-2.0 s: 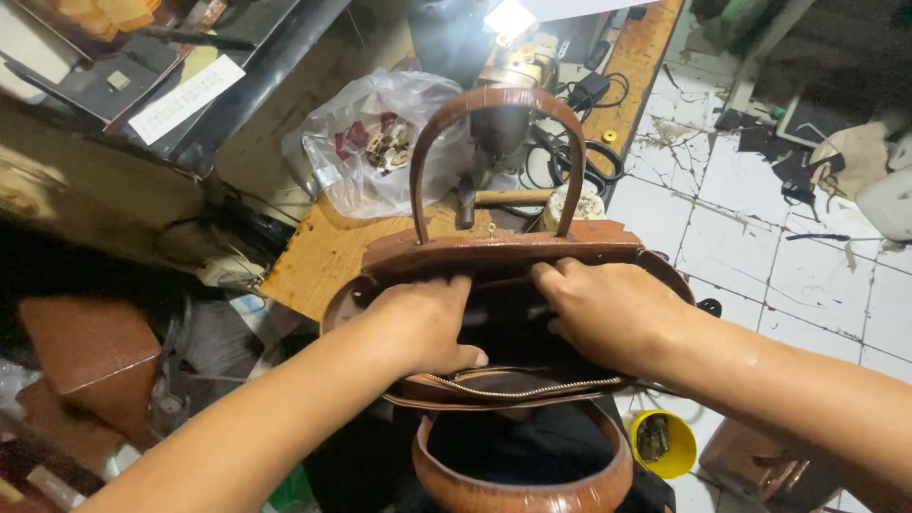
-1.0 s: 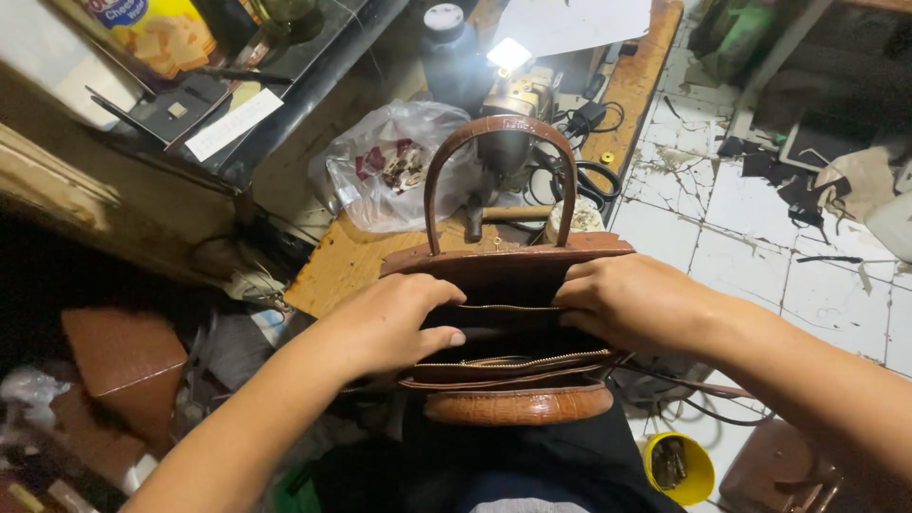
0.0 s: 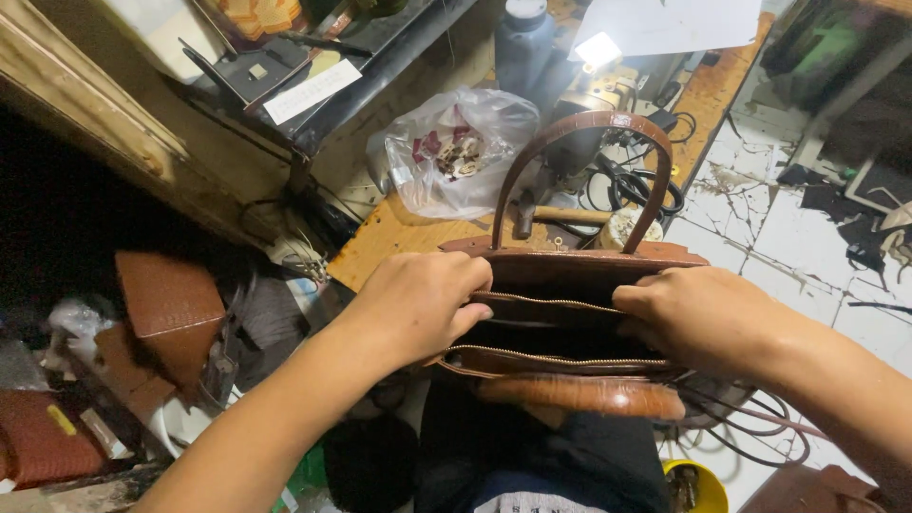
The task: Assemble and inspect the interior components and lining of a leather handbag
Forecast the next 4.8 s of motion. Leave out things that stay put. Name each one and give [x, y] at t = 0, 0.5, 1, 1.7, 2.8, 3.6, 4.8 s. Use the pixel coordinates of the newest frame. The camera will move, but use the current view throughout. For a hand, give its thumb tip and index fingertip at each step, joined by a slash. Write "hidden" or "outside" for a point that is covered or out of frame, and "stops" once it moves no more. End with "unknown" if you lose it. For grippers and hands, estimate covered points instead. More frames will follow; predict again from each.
left hand: [486, 314]/[472, 292] [466, 312]/[463, 305] [451, 328]/[470, 323] [457, 326]/[473, 324] [468, 348]/[462, 312] [395, 296]/[419, 286] [429, 302]/[416, 310]
right hand: [626, 325]/[650, 325] [641, 341]/[632, 319] [666, 311]/[636, 301] [602, 325]/[583, 320] [520, 346]/[525, 311] [502, 331]/[523, 319] [493, 301]/[482, 286]

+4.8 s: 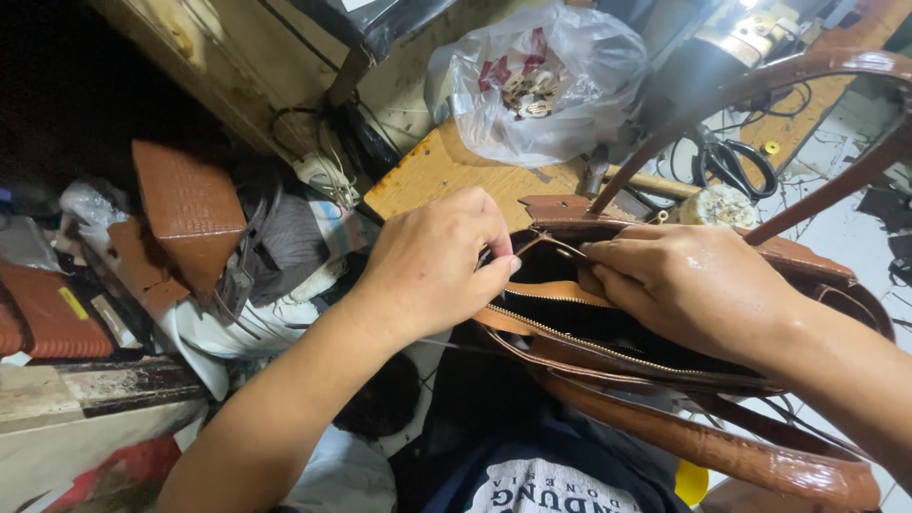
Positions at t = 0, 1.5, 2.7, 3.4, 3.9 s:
brown leather handbag: [663, 313] [658, 308] [656, 316] [653, 305] [647, 297]
left hand: [513, 261]/[495, 268] [524, 226]/[534, 223] [515, 245]/[490, 263] [510, 239]/[497, 251] [511, 232]/[494, 247]
right hand: [593, 273]/[576, 252] [588, 281]/[563, 264] [589, 263]/[582, 255] [594, 247]/[576, 242] [593, 238]/[576, 235]

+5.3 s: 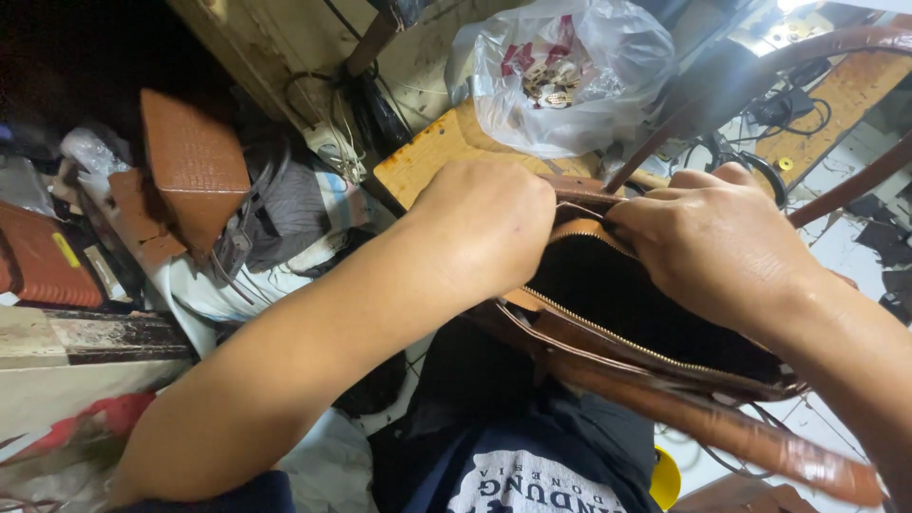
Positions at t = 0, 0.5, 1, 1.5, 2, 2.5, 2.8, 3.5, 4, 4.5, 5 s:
brown leather handbag: [663, 292] [661, 284] [646, 285] [651, 285] [649, 287] [647, 282] [640, 281] [638, 288] [647, 288] stops
left hand: [503, 222]/[516, 228] [517, 220]/[533, 207] [507, 225]/[505, 191] [529, 231]/[533, 206] [493, 235]/[517, 201] [483, 244]/[509, 203] [464, 225]/[485, 209] [482, 256]/[493, 250] [478, 251]/[488, 261] [499, 224]/[489, 225] [506, 221]/[503, 200]
right hand: [614, 222]/[627, 236] [612, 229]/[612, 234] [609, 225]/[601, 223] [601, 225]/[598, 224] [607, 219]/[609, 218] [613, 213]/[592, 209] [610, 216]/[590, 211] [610, 222]/[588, 208] [617, 221]/[593, 205] [630, 226]/[607, 206] [617, 219]/[596, 207]

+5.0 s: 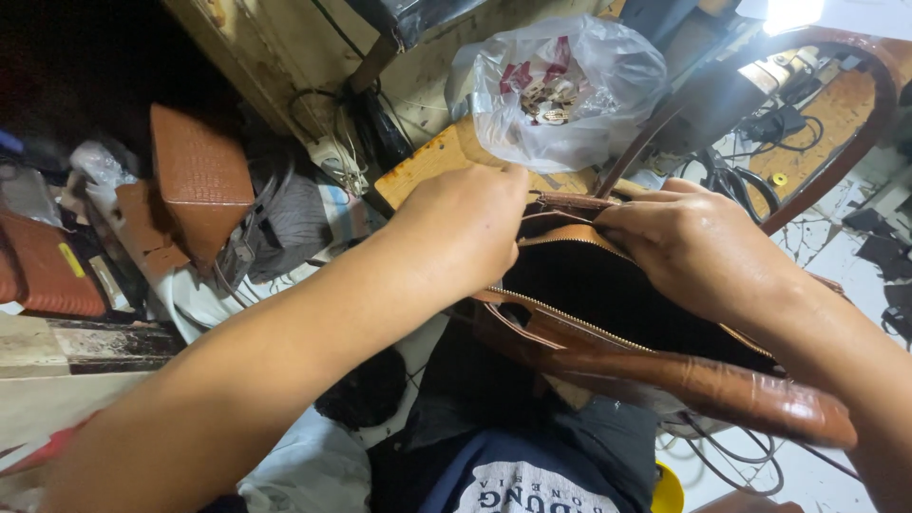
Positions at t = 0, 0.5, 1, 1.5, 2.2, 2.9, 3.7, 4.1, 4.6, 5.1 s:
left hand: [501, 235]/[498, 215] [474, 219]/[491, 209] [476, 222]/[494, 232] [508, 223]/[493, 234] [512, 210]/[486, 228] [523, 205]/[503, 212] [529, 204]/[528, 204] stops
right hand: [609, 233]/[588, 222] [596, 226]/[579, 223] [604, 224]/[582, 218] [607, 219]/[599, 233] [595, 222]/[608, 232] [604, 213]/[617, 237] [606, 210]/[622, 233] [609, 206]/[623, 233] [608, 206]/[611, 233] [606, 208]/[605, 232]

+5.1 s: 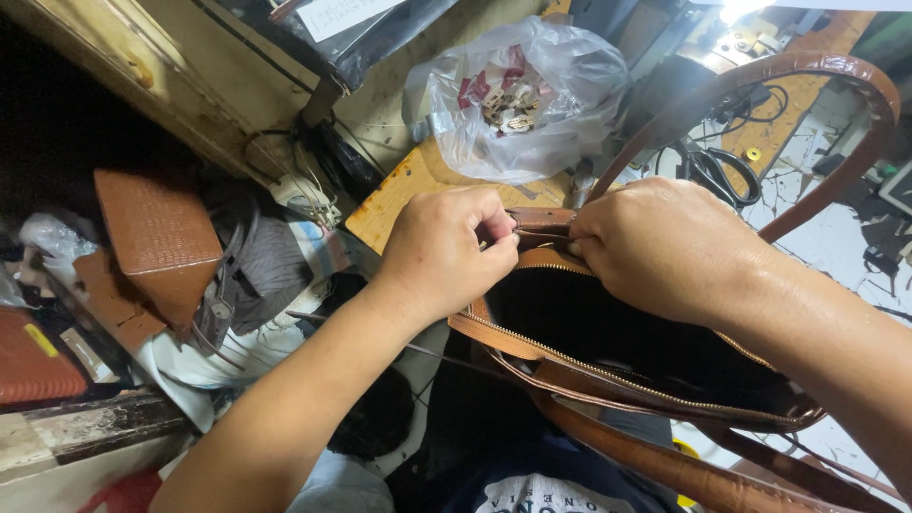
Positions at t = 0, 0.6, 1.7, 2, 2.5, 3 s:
left hand: [499, 240]/[500, 246] [499, 243]/[494, 248] [483, 254]/[500, 246] [494, 263]/[488, 265] [514, 259]/[497, 253] [516, 265]/[505, 273]

